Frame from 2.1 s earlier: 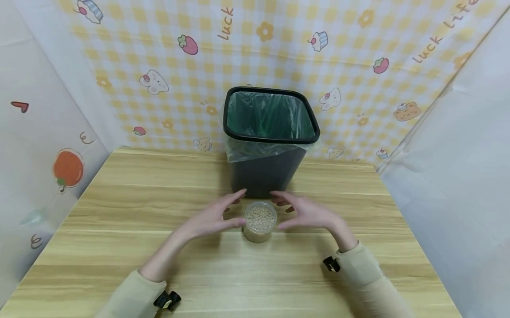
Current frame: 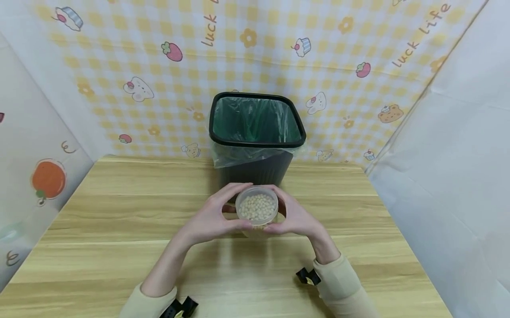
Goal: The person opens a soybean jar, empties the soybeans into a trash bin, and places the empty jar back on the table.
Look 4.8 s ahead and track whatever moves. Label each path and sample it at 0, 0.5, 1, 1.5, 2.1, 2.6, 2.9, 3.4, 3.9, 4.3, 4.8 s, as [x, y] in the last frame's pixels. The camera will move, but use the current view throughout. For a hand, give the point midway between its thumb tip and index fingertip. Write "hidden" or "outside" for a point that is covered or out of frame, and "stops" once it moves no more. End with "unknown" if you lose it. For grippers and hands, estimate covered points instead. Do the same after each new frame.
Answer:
clear plastic jar: [257, 212] [255, 236] [255, 231] [254, 220] [256, 207] [267, 226] [268, 241] [258, 232] [256, 210] [253, 204] [263, 199]
round translucent jar lid: [257, 205] [250, 215] [250, 215] [251, 212] [253, 200] [266, 211] [265, 228] [251, 222] [248, 205] [244, 198] [228, 196]
left hand: [250, 206] [250, 215] [253, 217] [254, 214] [252, 197] [249, 202] [254, 216] [256, 224] [254, 207] [249, 198] [232, 195]
right hand: [255, 210] [258, 226] [249, 224] [245, 219] [249, 205] [266, 217] [268, 230] [251, 231] [247, 212] [248, 206] [257, 201]

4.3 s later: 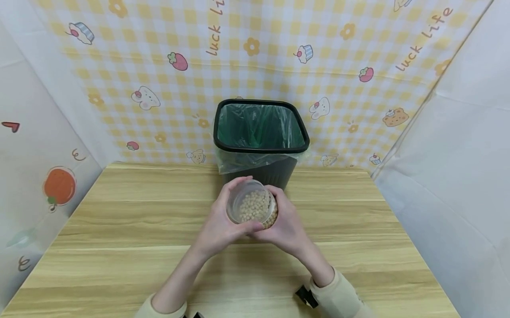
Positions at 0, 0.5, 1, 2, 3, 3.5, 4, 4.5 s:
clear plastic jar: [257, 208] [267, 203] [286, 195] [312, 189] [317, 189] [327, 187] [329, 186] [328, 164]
round translucent jar lid: [248, 202] [231, 199] [224, 218] [235, 255] [232, 263] stops
left hand: [253, 202] [237, 200] [228, 219] [235, 256] [227, 221] [205, 168] [204, 135] [209, 129]
right hand: [252, 211] [261, 206] [280, 199] [306, 191] [311, 190] [321, 189] [322, 186] [320, 162]

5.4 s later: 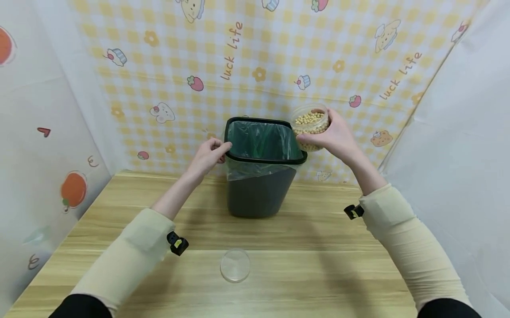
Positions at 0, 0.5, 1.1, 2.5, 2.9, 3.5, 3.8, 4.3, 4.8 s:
clear plastic jar: [309, 127] [293, 122] [286, 121] [287, 120] [288, 120] [287, 120] [287, 121] [283, 121] [280, 121]
right hand: [303, 122] [286, 118] [279, 123] [280, 119] [281, 119] [280, 119] [280, 119] [277, 120] [274, 122]

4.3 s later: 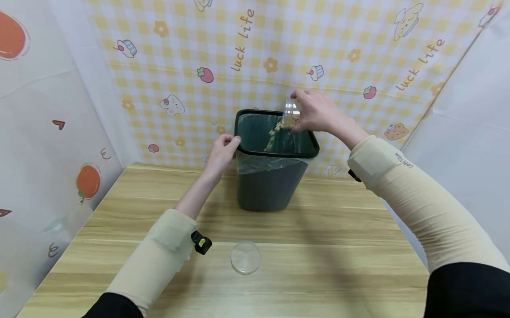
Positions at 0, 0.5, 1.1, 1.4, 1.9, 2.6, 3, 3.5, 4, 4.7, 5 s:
clear plastic jar: [296, 114] [292, 114] [287, 115] [285, 115] [283, 114] [279, 118] [277, 120] [273, 118] [281, 114] [319, 111] [329, 138]
right hand: [289, 113] [286, 115] [280, 115] [279, 116] [277, 116] [275, 118] [271, 113] [266, 112] [276, 108] [315, 110] [322, 138]

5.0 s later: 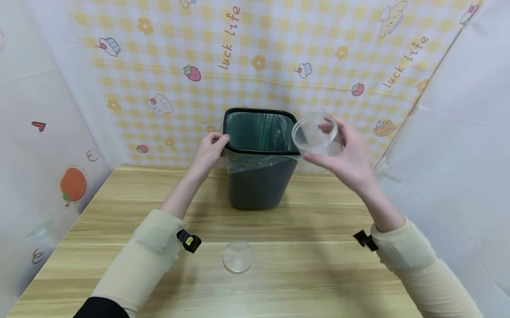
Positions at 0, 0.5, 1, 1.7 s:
clear plastic jar: [316, 136] [290, 202] [275, 232] [271, 245]
left hand: [224, 138] [223, 137] [224, 137] [211, 145]
right hand: [310, 136] [286, 200] [271, 232] [270, 245]

